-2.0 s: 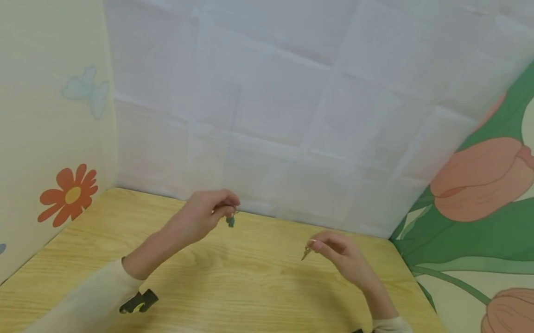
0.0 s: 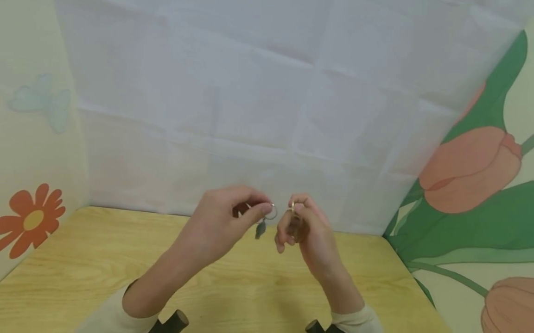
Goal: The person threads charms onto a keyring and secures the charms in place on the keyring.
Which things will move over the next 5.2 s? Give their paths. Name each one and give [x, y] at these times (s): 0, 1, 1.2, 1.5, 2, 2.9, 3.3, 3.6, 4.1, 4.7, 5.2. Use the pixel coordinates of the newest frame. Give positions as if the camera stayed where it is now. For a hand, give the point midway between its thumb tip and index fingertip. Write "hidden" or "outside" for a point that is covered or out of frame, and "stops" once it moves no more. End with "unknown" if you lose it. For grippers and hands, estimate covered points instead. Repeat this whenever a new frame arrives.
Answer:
teal charm with small ring: [262, 226] [272, 237] [269, 235] [268, 234] [268, 238] [275, 235] [277, 232] [278, 235] [281, 235] [272, 243] [268, 249]
left hand: [263, 209] [270, 211] [270, 209] [268, 209] [268, 211] [273, 208] [279, 216] [272, 215] [268, 217] [263, 221] [260, 224]
right hand: [283, 208] [282, 213] [282, 215] [284, 218] [284, 222] [285, 217] [290, 214] [289, 216] [294, 221] [290, 226] [287, 228]

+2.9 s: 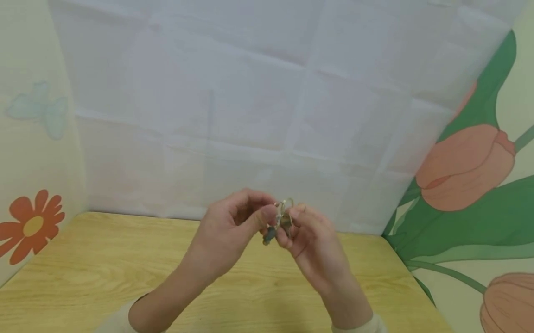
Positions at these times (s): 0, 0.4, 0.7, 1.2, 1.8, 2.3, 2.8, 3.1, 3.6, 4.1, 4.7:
teal charm with small ring: [270, 234] [273, 231] [274, 234] [276, 234] [268, 242] [265, 248] [263, 244] [265, 236] [262, 242] [260, 244] [259, 246]
left hand: [268, 208] [274, 216] [267, 214] [264, 216] [259, 221] [256, 224] [260, 217] stops

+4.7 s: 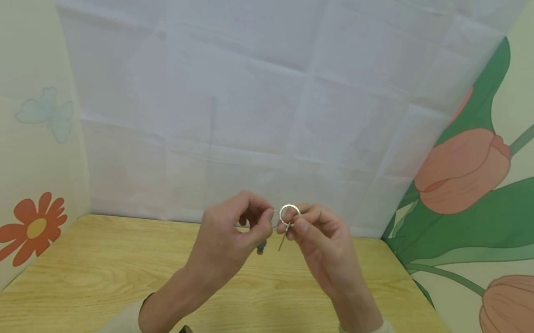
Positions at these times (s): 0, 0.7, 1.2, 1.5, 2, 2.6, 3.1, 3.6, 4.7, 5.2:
teal charm with small ring: [262, 246] [267, 235] [264, 236] [263, 239] [264, 240] [265, 243] [265, 242] [267, 243] [268, 244] [273, 248]
metal keyring with key: [287, 220] [281, 222] [276, 223] [277, 225] [276, 230] [275, 233] [273, 240] [279, 238] [279, 242] [284, 242]
left hand: [263, 216] [262, 208] [265, 208] [268, 213] [267, 214] [267, 218] [267, 217] [268, 220] [270, 219] [274, 222]
right hand: [287, 226] [278, 224] [272, 224] [274, 221] [268, 220] [268, 220] [269, 229] [274, 232] [274, 229] [282, 230]

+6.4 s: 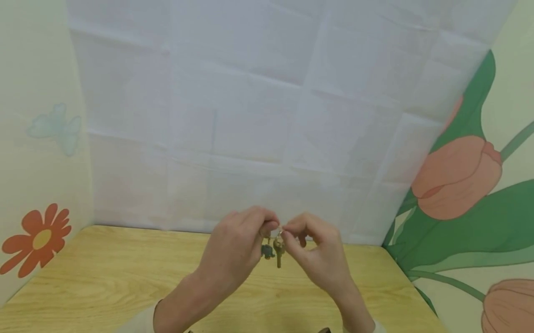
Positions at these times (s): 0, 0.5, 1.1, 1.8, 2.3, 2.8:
teal charm with small ring: [267, 250] [269, 251] [272, 246] [253, 225] [247, 229] hidden
metal keyring with key: [279, 246] [285, 246] [288, 231] [286, 221] [277, 239] hidden
left hand: [268, 226] [269, 229] [266, 228] [263, 219] [248, 230] unknown
right hand: [274, 235] [278, 233] [278, 223] [282, 215] [269, 236] unknown

